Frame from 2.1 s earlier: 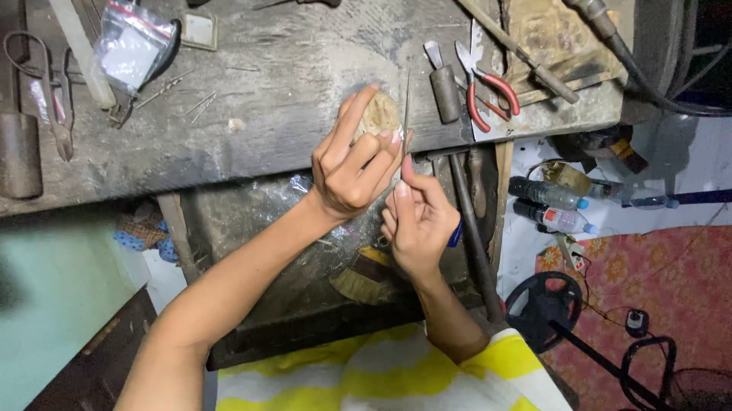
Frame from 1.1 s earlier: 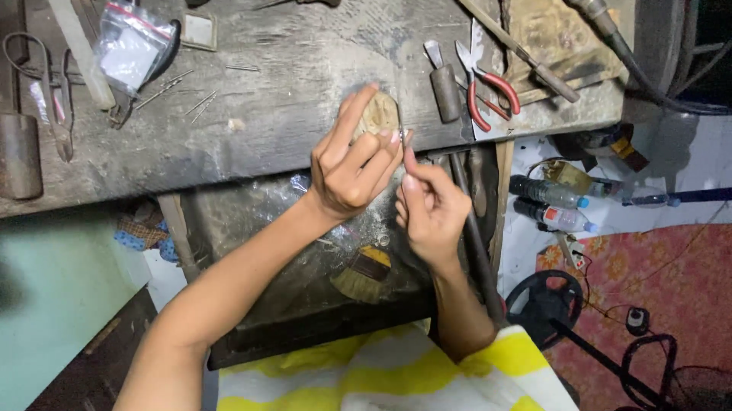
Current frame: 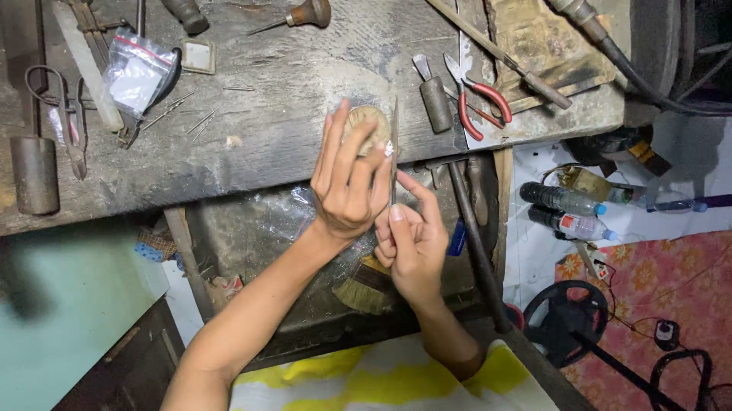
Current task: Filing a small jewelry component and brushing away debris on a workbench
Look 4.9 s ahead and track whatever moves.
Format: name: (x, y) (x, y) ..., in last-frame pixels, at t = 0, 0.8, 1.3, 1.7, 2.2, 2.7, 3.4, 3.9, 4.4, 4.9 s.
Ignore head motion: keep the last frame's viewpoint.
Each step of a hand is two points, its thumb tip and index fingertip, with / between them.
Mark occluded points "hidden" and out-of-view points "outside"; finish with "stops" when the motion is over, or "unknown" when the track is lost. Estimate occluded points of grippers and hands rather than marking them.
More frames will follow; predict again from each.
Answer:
thin metal needle file: (395, 146) (394, 170) (396, 161) (403, 176) (393, 144) (404, 171) (398, 173) (391, 131) (394, 179) (397, 141)
right hand: (393, 210)/(402, 170) (393, 220)/(380, 213) (405, 215)/(390, 202) (419, 222)/(407, 209) (418, 187)/(404, 176) (424, 214)/(413, 202) (409, 220)/(396, 209) (401, 185)/(386, 175) (396, 229)/(388, 216) (393, 201)/(388, 183)

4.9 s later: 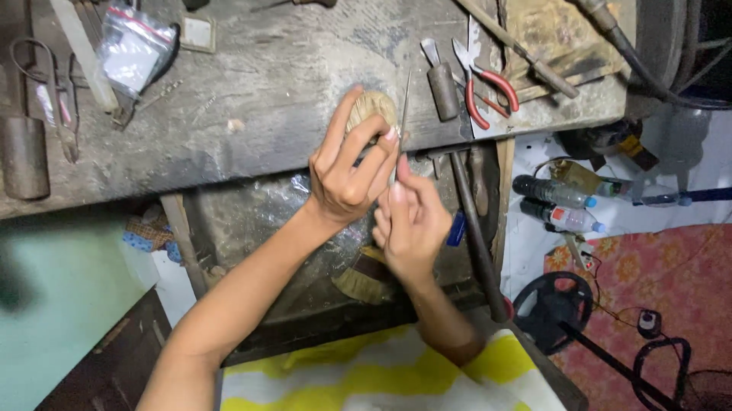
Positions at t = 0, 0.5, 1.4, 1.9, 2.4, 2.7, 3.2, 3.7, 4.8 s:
thin metal needle file: (404, 130) (397, 165) (395, 159) (389, 177) (405, 132) (405, 138) (400, 145) (398, 172) (406, 151)
right hand: (398, 192)/(394, 173) (386, 217)/(383, 203) (373, 209)/(373, 196) (376, 225)/(373, 208) (394, 195)/(386, 180) (394, 197)/(387, 179) (392, 199)/(392, 185) (392, 222)/(386, 208) (414, 200)/(406, 193)

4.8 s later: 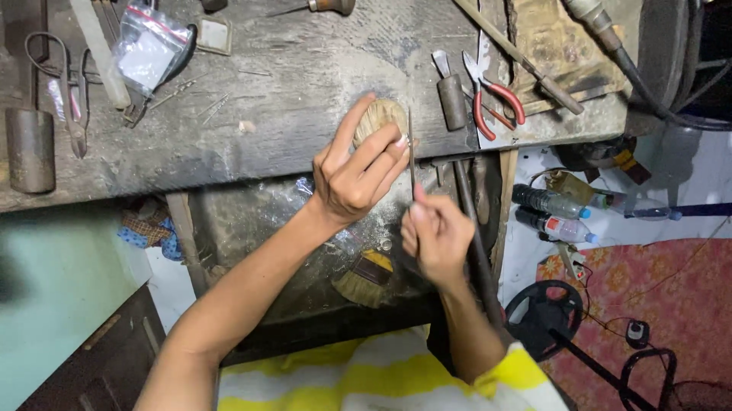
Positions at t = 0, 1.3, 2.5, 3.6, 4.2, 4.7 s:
thin metal needle file: (412, 160) (414, 156) (410, 153) (409, 150) (403, 179) (416, 127)
right hand: (418, 208)/(411, 201) (438, 199)/(424, 187) (420, 202)/(408, 189) (406, 206)/(392, 194) (391, 229)/(381, 217) (400, 187)/(400, 165)

